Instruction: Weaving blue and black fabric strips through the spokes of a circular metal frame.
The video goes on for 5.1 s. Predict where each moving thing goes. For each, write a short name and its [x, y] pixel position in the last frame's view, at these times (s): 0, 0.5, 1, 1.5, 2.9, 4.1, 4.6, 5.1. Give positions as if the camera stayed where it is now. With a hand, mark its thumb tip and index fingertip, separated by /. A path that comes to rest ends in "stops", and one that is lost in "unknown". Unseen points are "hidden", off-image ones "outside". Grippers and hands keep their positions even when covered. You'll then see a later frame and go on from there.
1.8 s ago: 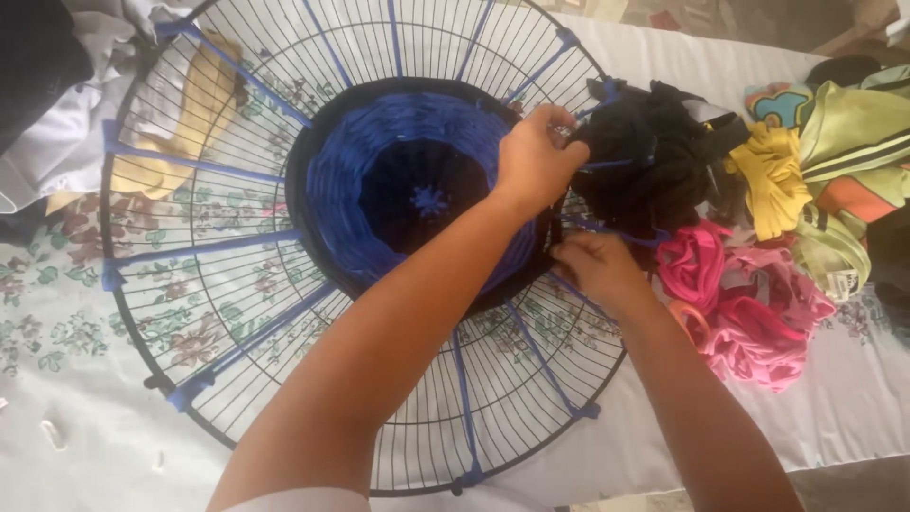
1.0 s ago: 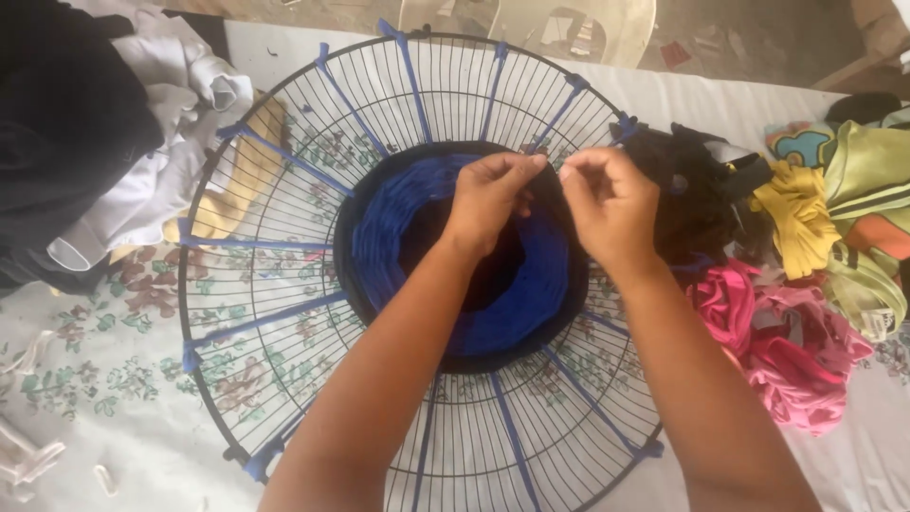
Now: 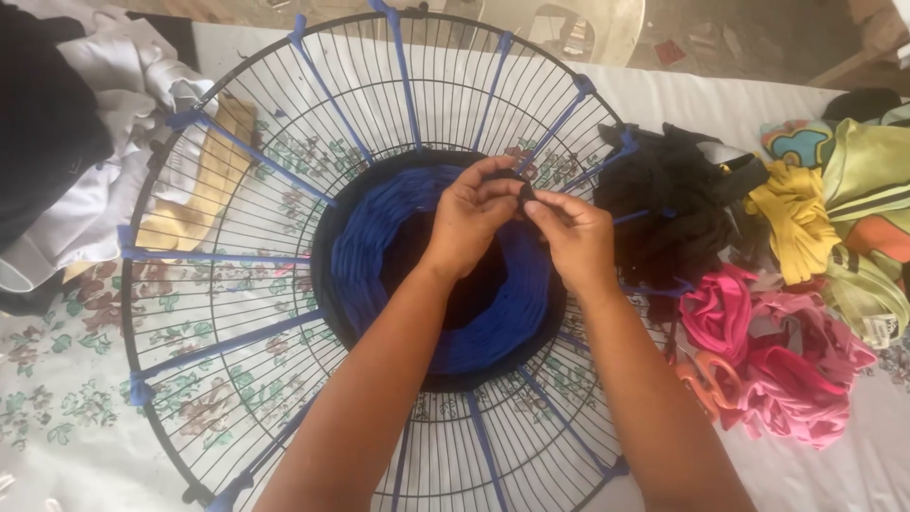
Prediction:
black fabric strip: [522, 192] [538, 196] [535, 205] [532, 216] [542, 224] stops
left hand: [515, 201]/[516, 161] [529, 199]/[530, 169] [524, 199]/[530, 199] [528, 206]/[530, 208] [514, 193]/[512, 196] [525, 204]/[522, 196] [530, 226]/[518, 199] [532, 224]/[520, 202]
right hand: [530, 207]/[531, 194] [549, 194]/[539, 193] [544, 194]/[544, 189] [534, 215]/[538, 211] [584, 226]/[574, 220] [543, 221]/[550, 194] [564, 223]/[570, 193] [550, 237]/[546, 211]

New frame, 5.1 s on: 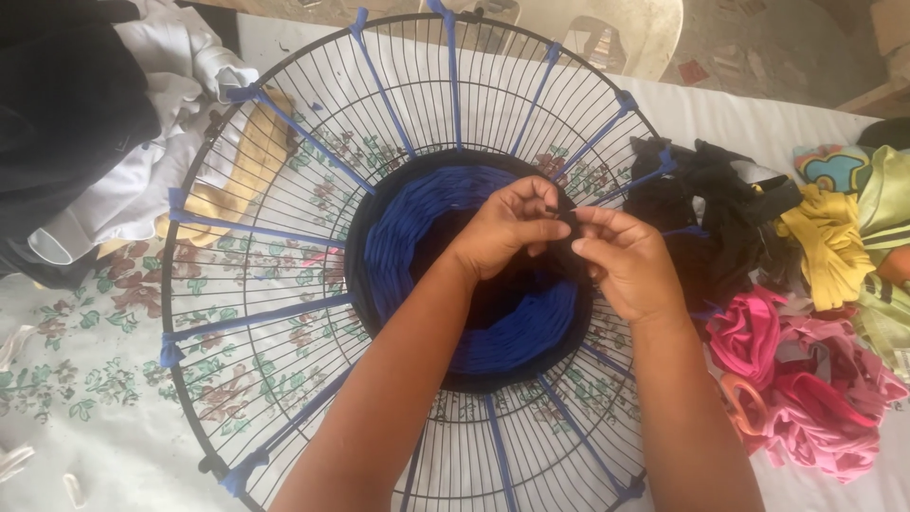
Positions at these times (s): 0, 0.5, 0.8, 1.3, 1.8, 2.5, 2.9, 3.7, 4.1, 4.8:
black fabric strip: [569, 235] [569, 242] [580, 242] [571, 240] [573, 236] [569, 235] [575, 238] [590, 248] [597, 250] [576, 227]
left hand: [563, 229]/[552, 207] [560, 228]/[552, 206] [562, 232]/[555, 211] [561, 227]/[552, 207] [564, 230]/[552, 209] [558, 220]/[547, 211] [563, 222]/[572, 207] stops
right hand: [579, 243]/[576, 217] [587, 230]/[580, 219] [597, 227]/[599, 214] [581, 231]/[579, 224] [581, 234]/[581, 230] [579, 227]/[573, 224] [588, 221]/[580, 216] [620, 210]/[620, 206] [654, 230]/[648, 220] [573, 238]/[577, 224]

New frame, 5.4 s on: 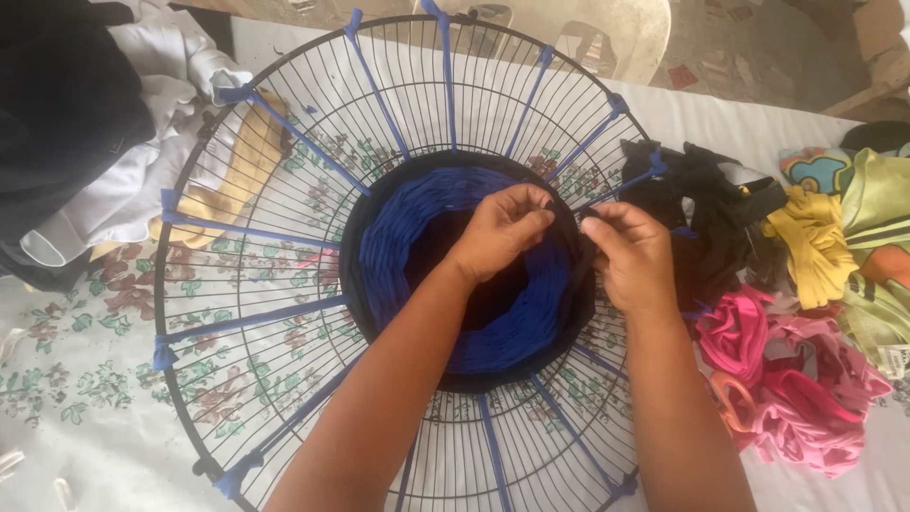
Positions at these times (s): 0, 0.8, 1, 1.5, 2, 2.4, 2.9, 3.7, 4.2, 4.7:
left hand: [551, 216]/[552, 211] [563, 228]/[567, 226] [560, 217]/[563, 219] [558, 221]/[563, 219] [557, 224]/[563, 217] [560, 231]/[567, 223] [554, 213]/[561, 214] [559, 225]/[563, 219] [552, 226]/[568, 217] [534, 207]/[538, 199]
right hand: [590, 221]/[593, 212] [574, 224]/[577, 217] [588, 220]/[597, 214] [570, 230]/[568, 236] [572, 228]/[572, 222] [571, 222]/[575, 219] [566, 231]/[572, 219] [577, 223]/[581, 224] [573, 223]/[573, 226] [617, 224]/[606, 236]

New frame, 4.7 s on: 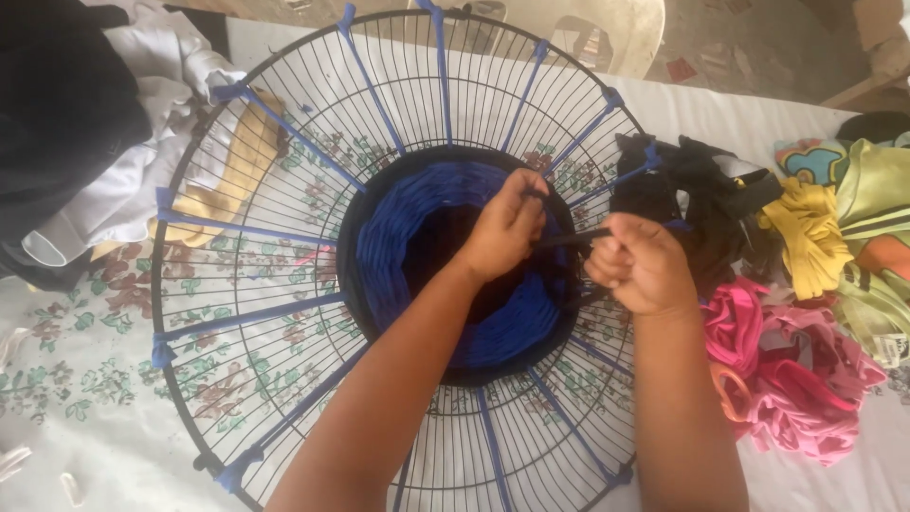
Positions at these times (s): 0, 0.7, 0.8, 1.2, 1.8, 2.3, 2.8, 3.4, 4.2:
black fabric strip: [566, 239] [566, 223] [565, 222] [569, 212] [662, 230] [586, 207] [561, 242] [581, 236] [578, 221]
left hand: [542, 204]/[546, 196] [560, 215]/[560, 201] [560, 218]/[561, 201] [547, 193]/[551, 177] [552, 234]/[550, 219] [539, 200]/[525, 198] [534, 199]/[531, 205] [579, 231]/[571, 227] [575, 226]/[567, 189]
right hand: [625, 220]/[614, 232] [566, 241]/[566, 258] [584, 240]/[587, 265] [587, 213]/[592, 237] [768, 136]/[761, 190] [623, 137]/[617, 114] [574, 163]/[566, 143] [585, 169]/[575, 147] [580, 186]/[572, 164]

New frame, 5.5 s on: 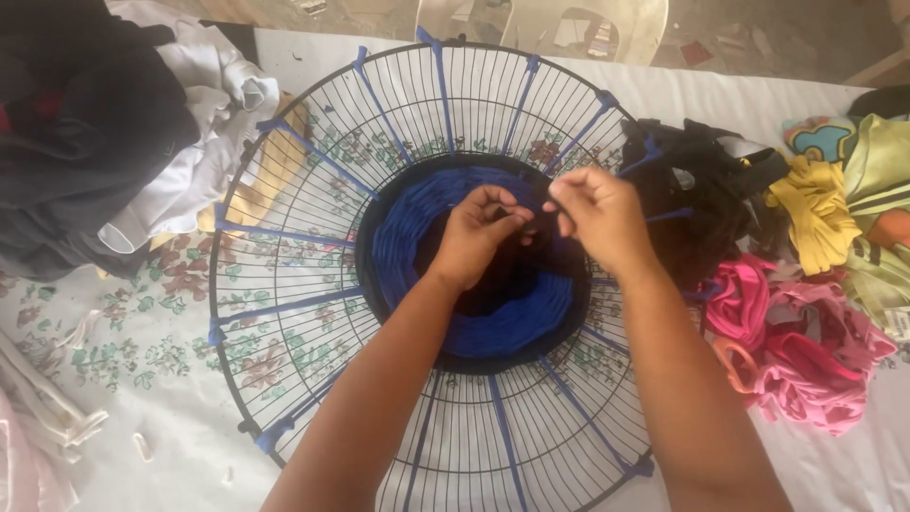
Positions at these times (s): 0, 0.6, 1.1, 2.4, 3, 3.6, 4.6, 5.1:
black fabric strip: [545, 220] [518, 230] [526, 226] [524, 234] [531, 236] [532, 237] [530, 231] [534, 217]
right hand: [555, 188]/[551, 190] [542, 225]/[533, 212] [540, 224]/[537, 219] [531, 238]/[536, 231] [540, 228]/[544, 225] [541, 224]/[539, 220] [538, 218]/[536, 208] [545, 206]/[547, 202]

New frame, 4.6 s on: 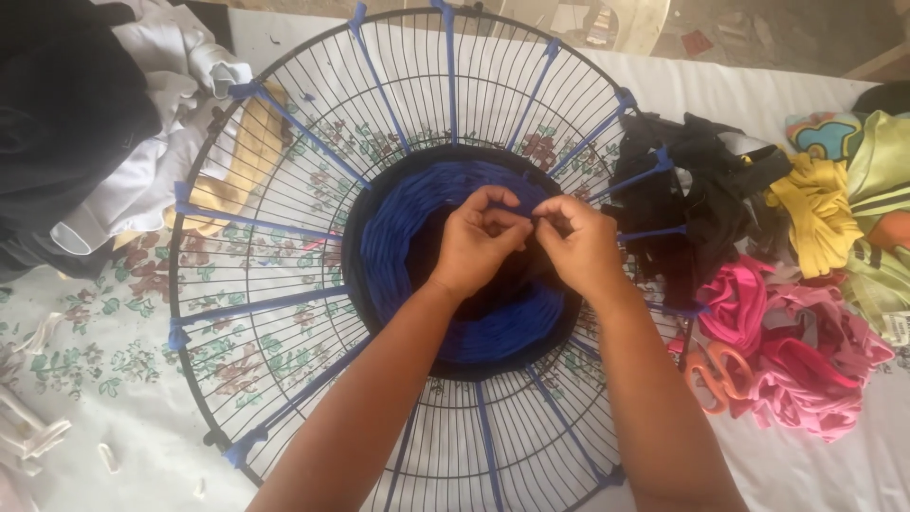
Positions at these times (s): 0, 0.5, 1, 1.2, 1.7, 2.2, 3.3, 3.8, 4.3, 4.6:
black fabric strip: [532, 235] [536, 221] [529, 194] [507, 175] [555, 182] [557, 219] [518, 176] [493, 160] [471, 153] [563, 208]
left hand: [525, 228]/[516, 203] [522, 205]/[527, 206] [523, 151]/[516, 150] [458, 105]/[469, 102] [529, 157]/[539, 157] [546, 187]/[576, 165] [477, 128]/[478, 127] [548, 196]/[546, 193] [427, 112]/[433, 105] [545, 203]/[559, 199]
right hand: [540, 221]/[539, 210] [548, 209]/[551, 205] [542, 203]/[539, 195] [548, 236]/[545, 230] [581, 200]/[581, 193] [568, 222]/[565, 212] [566, 224]/[560, 211] [558, 227]/[558, 207] [588, 217]/[587, 207] [584, 209]/[579, 198]

